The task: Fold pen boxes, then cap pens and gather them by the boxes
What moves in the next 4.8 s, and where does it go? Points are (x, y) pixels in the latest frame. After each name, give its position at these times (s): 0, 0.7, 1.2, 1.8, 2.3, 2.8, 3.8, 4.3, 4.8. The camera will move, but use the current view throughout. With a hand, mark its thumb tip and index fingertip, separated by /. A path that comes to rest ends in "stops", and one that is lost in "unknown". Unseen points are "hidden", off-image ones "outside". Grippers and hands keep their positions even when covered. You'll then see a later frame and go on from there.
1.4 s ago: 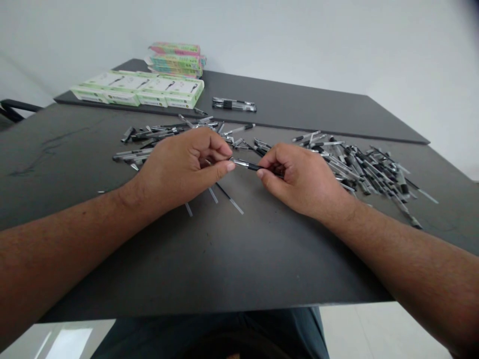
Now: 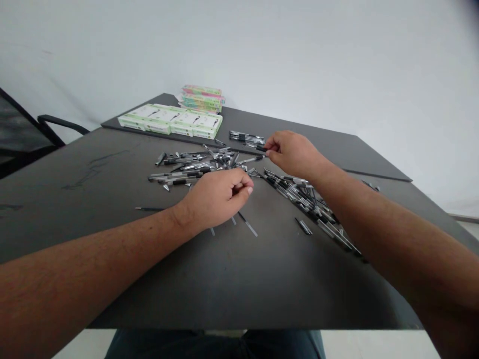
capped black gel pen: (267, 153) (247, 142) (254, 143) (254, 143) (254, 143) (254, 143) hidden hidden hidden
left hand: (246, 189)/(248, 193) (245, 192)/(249, 196) (243, 183)/(246, 186) (234, 170)/(239, 170) (232, 169)/(236, 168) stops
right hand: (270, 153)/(265, 152) (251, 142)/(251, 140) (265, 153)/(263, 154) (289, 189)/(283, 191) (296, 183)/(290, 185) (303, 182)/(291, 182) (304, 191)/(298, 193) (293, 195)/(286, 192) (292, 196)/(285, 195)

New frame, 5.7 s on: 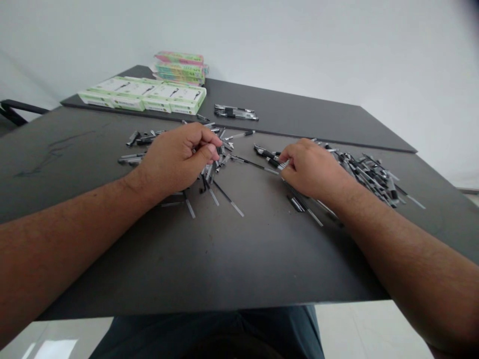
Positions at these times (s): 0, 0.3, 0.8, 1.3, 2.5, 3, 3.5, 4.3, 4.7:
clear pen barrel with black grip: (285, 165) (275, 164) (250, 198) (259, 188) (271, 175) (272, 172) (256, 191) (270, 169) (267, 171)
black ink refill: (228, 197) (228, 197) (226, 191) (234, 190) (251, 175) (247, 173) stops
black ink refill: hidden hidden hidden hidden hidden (236, 180) (233, 177) (234, 154) (239, 157)
left hand: (211, 147)/(217, 147) (211, 147)/(217, 146) (211, 147)/(219, 147) (210, 145)/(217, 144) (213, 181)/(220, 185) (231, 211)/(250, 214) (207, 157)/(210, 165) (210, 147)/(214, 140) (233, 161)/(230, 159)
right hand: (287, 167)/(278, 163) (274, 176)/(267, 174) (249, 199)/(252, 201) (265, 189)/(263, 190) (276, 176)/(276, 178) (278, 174)/(276, 178) (253, 198)/(256, 193) (258, 180)/(266, 188) (253, 190)/(263, 194)

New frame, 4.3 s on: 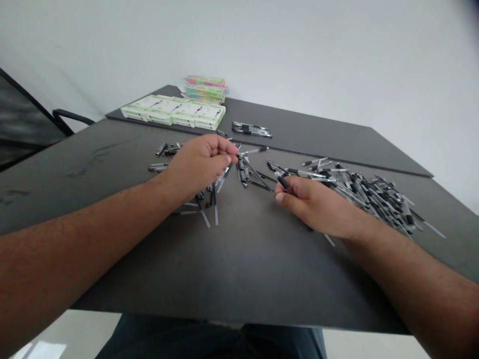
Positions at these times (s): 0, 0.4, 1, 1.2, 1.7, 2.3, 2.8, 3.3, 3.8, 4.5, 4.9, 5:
clear pen barrel with black grip: (284, 184) (283, 186) (280, 179) (280, 180) (279, 180) (279, 182) (279, 181) (279, 182) (276, 184) (278, 176) stops
black ink refill: (252, 169) (258, 172) (239, 151) (241, 153) (239, 152) (238, 151) (238, 151) (239, 152) (248, 164) (267, 159) stops
left hand: (232, 161)/(235, 155) (252, 176)/(249, 174) (227, 139)/(224, 143) (231, 139)/(226, 144) (232, 139)/(226, 144) (229, 139)/(226, 145) (231, 139)/(227, 145) (232, 141)/(227, 147) (245, 156)/(237, 158) (237, 174)/(246, 171) (242, 184)/(250, 184) (242, 185)/(249, 185)
right hand: (273, 194)/(280, 202) (269, 204)/(277, 208) (281, 184)/(282, 188) (281, 185)/(282, 188) (280, 184)/(281, 189) (280, 183)/(280, 192) (280, 184)/(280, 192) (280, 184)/(279, 193) (279, 187)/(277, 193) (277, 183)/(275, 187) stops

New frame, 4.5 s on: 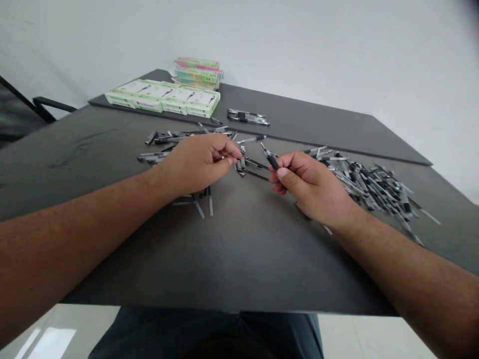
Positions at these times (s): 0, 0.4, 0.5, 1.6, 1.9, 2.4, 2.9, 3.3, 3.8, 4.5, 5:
clear pen barrel with black grip: (275, 165) (275, 165) (275, 165) (272, 171) (272, 171) (270, 172) (268, 176) (267, 179) stops
silver pen tip cone: hidden hidden (246, 170) (245, 157) (248, 160) (246, 163) (248, 170) stops
left hand: (232, 163)/(241, 160) (237, 174)/(245, 174) (238, 175)/(245, 176) (239, 160)/(239, 156) (240, 162)/(245, 160) (239, 165)/(242, 163) (238, 169)/(243, 170) (242, 172)/(246, 175) (241, 172)/(243, 176) (245, 175)/(245, 176) (243, 179)/(251, 171)
right hand: (273, 172)/(271, 176) (273, 171)/(271, 175) (273, 170)/(272, 175) (273, 176)/(272, 178) (276, 176)/(272, 178) (275, 177)/(271, 179) (274, 180)/(269, 181) (272, 183)/(266, 183) (269, 188)/(268, 184) (269, 183)/(266, 189) (268, 183)/(267, 191)

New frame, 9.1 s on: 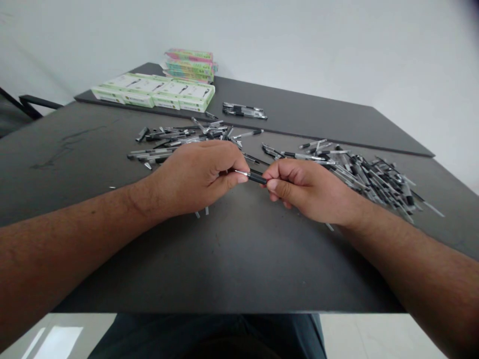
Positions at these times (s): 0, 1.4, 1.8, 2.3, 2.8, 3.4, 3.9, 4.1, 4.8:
clear pen barrel with black grip: (263, 181) (259, 175) (275, 155) (274, 155) (272, 156) (273, 155) (267, 164) stops
silver pen tip cone: (246, 175) (244, 170) (256, 143) (255, 141) (253, 144) (253, 141) (244, 155) (245, 154) hidden
clear pen cap with black clip: hidden hidden hidden (235, 165) (237, 184) (234, 151) (233, 140) (235, 143) (242, 154)
left hand: (240, 174)/(239, 178) (238, 170)/(236, 173) (218, 150)/(225, 147) (230, 173)/(240, 162) (232, 183)/(235, 185) (232, 157)/(241, 151) (235, 137)/(228, 139) (239, 138)/(229, 141) (244, 153)/(237, 153)
right hand: (264, 187)/(265, 190) (266, 183)/(266, 185) (279, 163)/(278, 166) (278, 161)/(277, 164) (276, 162)/(276, 166) (277, 161)/(275, 165) (274, 170)/(271, 171) stops

